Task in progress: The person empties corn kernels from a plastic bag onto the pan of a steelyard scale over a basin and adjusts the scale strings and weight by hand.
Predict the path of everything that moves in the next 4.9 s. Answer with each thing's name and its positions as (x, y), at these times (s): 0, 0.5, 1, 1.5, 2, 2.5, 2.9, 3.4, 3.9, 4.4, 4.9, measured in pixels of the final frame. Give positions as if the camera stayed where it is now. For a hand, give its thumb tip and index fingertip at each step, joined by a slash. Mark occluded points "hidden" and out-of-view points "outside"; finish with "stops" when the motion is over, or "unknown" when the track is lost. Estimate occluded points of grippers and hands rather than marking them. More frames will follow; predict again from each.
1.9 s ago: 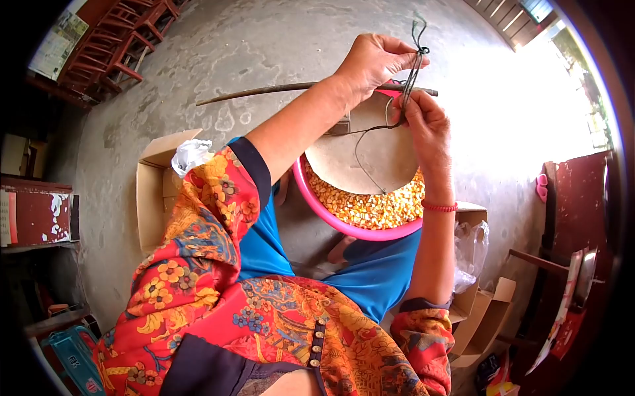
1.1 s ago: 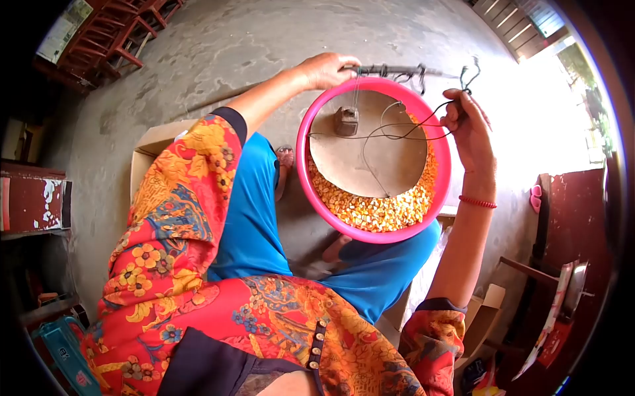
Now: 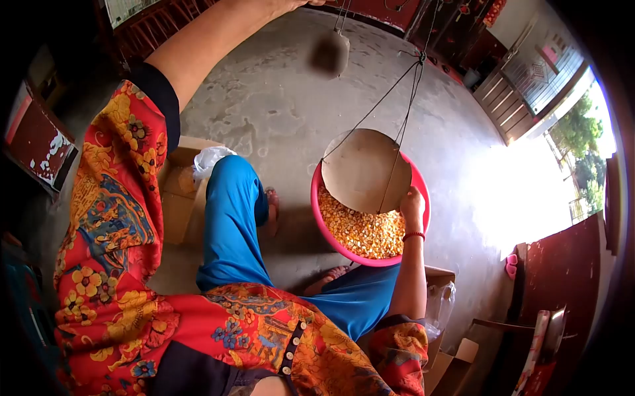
steelyard scale with wooden beam, pan and weight: hidden hidden hidden (245, 115) (254, 121) (256, 127) (241, 124) (232, 107) (231, 109) (224, 110) (236, 108)

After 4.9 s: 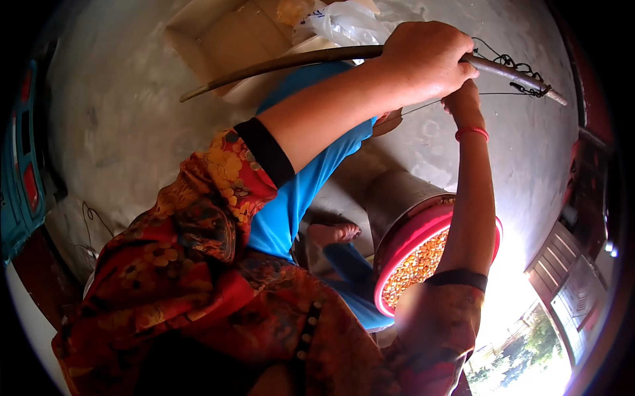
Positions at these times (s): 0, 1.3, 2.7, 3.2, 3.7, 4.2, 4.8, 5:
steelyard scale with wooden beam, pan and weight: (474, 62) (479, 59) (474, 61) (425, 29) (435, 37) (430, 27) stops
left hand: (471, 75)/(458, 63) (479, 65)/(462, 56) (473, 71)/(458, 60) (450, 42)/(435, 34) (461, 55)/(450, 43) (458, 52)/(451, 39) (453, 55)/(453, 47) (452, 51)/(450, 44)
right hand: (445, 80)/(447, 85) (460, 95)/(459, 92) (443, 100)/(443, 95) (442, 95)/(442, 87) (442, 106)/(445, 96) (440, 101)/(440, 98) (452, 98)/(449, 91) (448, 97)/(445, 91)

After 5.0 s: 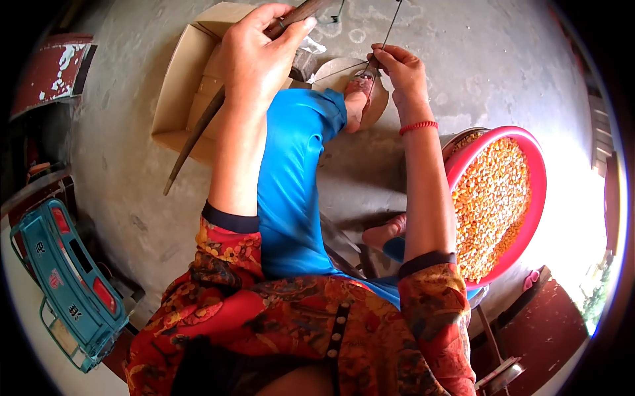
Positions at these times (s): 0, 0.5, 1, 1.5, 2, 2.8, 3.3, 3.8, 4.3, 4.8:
steelyard scale with wooden beam, pan and weight: (298, 14) (297, 16) (272, 8) (281, 8) (294, 10) (293, 28) (305, 58) (292, 47) (299, 50) (305, 56)
left hand: (304, 21)/(299, 18) (303, 22)/(295, 17) (281, 21)/(269, 14) (298, 17)/(285, 10) (305, 19)/(293, 12) (284, 55)/(277, 36) (289, 86)/(284, 85) (284, 74)/(280, 74) (288, 74)/(285, 74) (287, 76)/(280, 67)
right hand: (379, 49)/(375, 46) (383, 62)/(380, 50) (386, 63)/(386, 61) (377, 56)/(376, 53) (380, 54)/(376, 36) (388, 42)/(379, 47) (387, 43)/(391, 46) (397, 31)/(396, 40) (387, 64)/(379, 55) (368, 86)/(357, 77)

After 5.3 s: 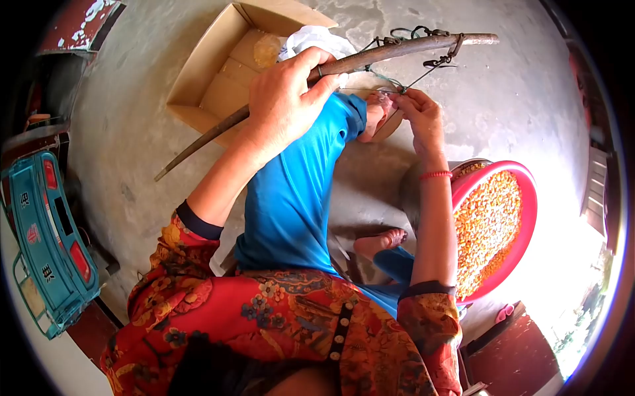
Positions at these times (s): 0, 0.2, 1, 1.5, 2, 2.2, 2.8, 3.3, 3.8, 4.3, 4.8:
steelyard scale with wooden beam, pan and weight: (352, 62) (352, 65) (404, 20) (458, 2) (488, 161) (505, 200) (460, 52) (414, 43) (389, 39) (356, 6) (356, 3)
left hand: (342, 77)/(329, 66) (345, 80)/(331, 65) (368, 32)/(348, 29) (416, 16)/(394, 10) unknown
right hand: (400, 99)/(399, 88) (397, 103)/(398, 93) (401, 286)/(399, 277) (394, 282)/(393, 274) (403, 282)/(403, 274) (420, 278)/(420, 268) (406, 238)/(405, 226) (394, 246)/(394, 238) (400, 251)/(399, 242) (406, 189)/(406, 183) (397, 81)/(393, 80)

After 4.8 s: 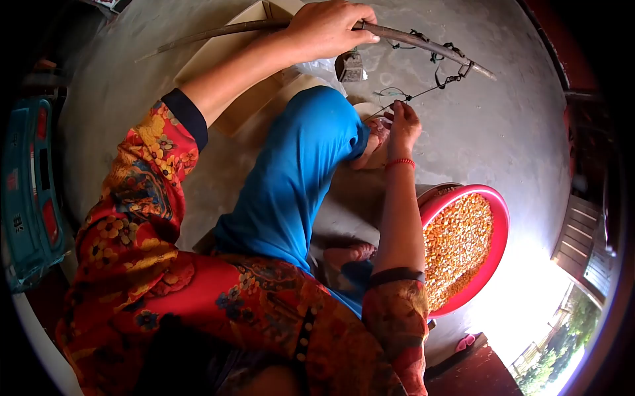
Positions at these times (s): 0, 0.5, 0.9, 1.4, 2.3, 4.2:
steelyard scale with wooden beam, pan and weight: (382, 32) (375, 34) (365, 35) (384, 38) (407, 54) (467, 324)
left hand: (375, 35)/(365, 24) (365, 40)/(355, 31) (350, 41)/(343, 34) (368, 45)/(361, 36) (383, 58)/(380, 43) unknown
right hand: (398, 103)/(394, 102) (412, 101)/(408, 101) (420, 110)/(416, 113) (422, 136)/(419, 130) (354, 251)/(354, 245) (453, 308)/(455, 301)

